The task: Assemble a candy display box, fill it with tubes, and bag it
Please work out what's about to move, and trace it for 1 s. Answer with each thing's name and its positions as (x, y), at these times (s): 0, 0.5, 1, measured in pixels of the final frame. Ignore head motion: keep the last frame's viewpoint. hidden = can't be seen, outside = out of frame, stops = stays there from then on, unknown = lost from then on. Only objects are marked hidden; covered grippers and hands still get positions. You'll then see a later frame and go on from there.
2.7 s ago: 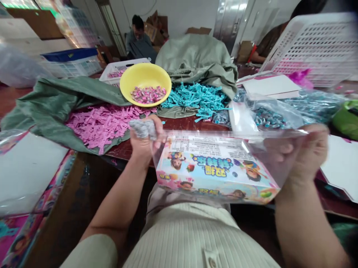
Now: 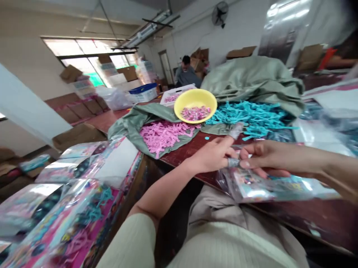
colorful candy box in clear plastic bag: (280, 185) (273, 171) (269, 162)

